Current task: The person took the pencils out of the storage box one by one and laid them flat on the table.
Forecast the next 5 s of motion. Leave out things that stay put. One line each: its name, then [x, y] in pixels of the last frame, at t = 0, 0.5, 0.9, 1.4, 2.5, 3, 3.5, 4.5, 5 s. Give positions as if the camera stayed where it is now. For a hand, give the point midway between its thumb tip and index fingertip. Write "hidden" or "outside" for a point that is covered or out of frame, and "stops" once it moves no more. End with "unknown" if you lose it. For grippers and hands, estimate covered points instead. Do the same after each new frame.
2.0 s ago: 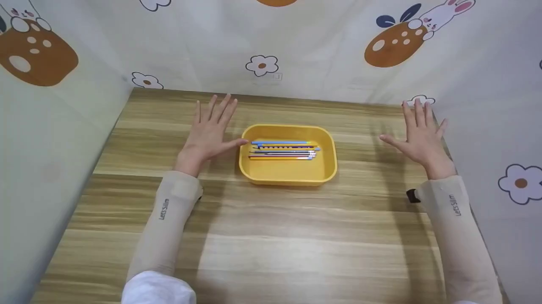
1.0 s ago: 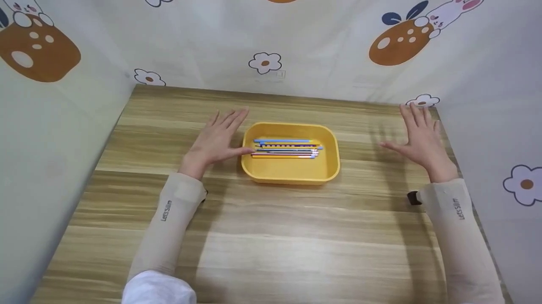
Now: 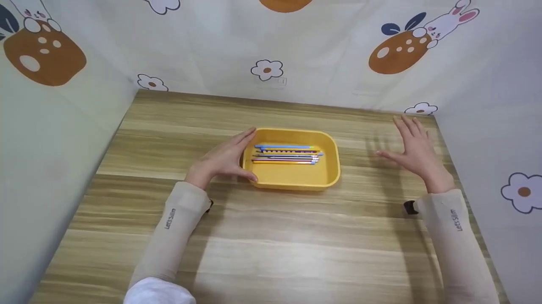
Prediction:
right hand: [382, 137] [376, 134] [372, 134] [357, 134] [317, 135] [305, 134] [291, 146] [291, 165] [290, 165]

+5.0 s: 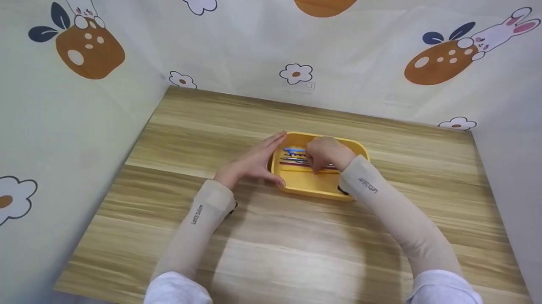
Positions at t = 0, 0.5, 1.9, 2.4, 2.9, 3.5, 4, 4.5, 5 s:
yellow pencil with blue eraser: [312, 171] [314, 165] [369, 151] [401, 158] [421, 164] [423, 160] [418, 160] [416, 160] [415, 164]
right hand: [312, 171] [313, 166] [369, 154] [400, 163] [419, 167] [421, 164] [417, 164] [414, 164] [413, 167]

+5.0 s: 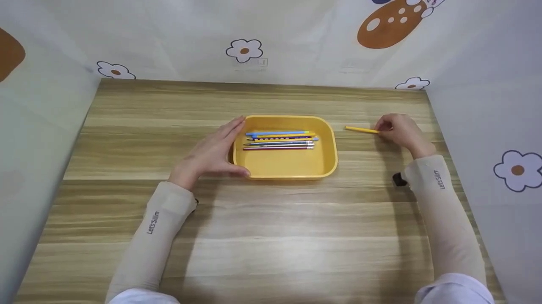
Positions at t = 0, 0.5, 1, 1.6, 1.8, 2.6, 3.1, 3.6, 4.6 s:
right hand: [375, 134] [374, 135] [374, 135] [376, 133] [376, 133] [365, 131] [351, 135] [337, 139] [302, 148]

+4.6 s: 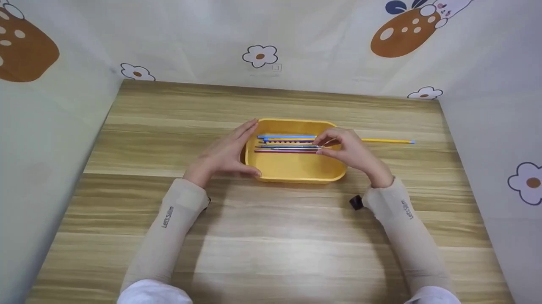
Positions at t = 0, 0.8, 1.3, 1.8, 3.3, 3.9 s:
right hand: [313, 151] [299, 153] [299, 159] [308, 156] [318, 150] [319, 143]

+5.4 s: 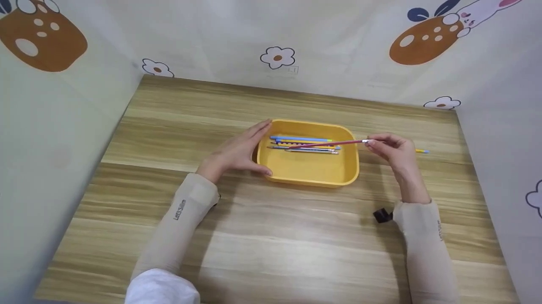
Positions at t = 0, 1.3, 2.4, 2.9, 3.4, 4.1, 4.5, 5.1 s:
red pencil with white eraser: [328, 144] [387, 148] [405, 157] [401, 159] [400, 156] [402, 157] stops
right hand: [366, 141] [427, 148] [443, 160] [435, 163] [433, 164] [432, 163] [429, 165] [434, 163]

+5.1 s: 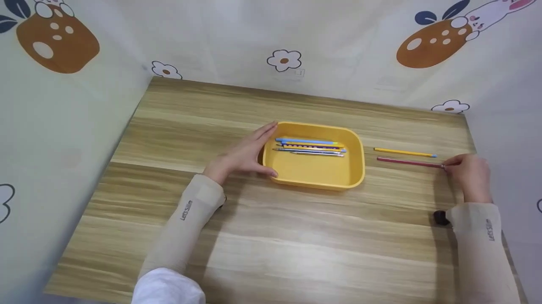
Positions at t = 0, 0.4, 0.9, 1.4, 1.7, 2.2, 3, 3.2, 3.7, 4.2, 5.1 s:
right hand: [442, 168] [443, 167] [445, 168] [446, 164] [439, 161] [430, 158] [415, 156] [411, 155] [399, 154] [387, 155] [366, 154]

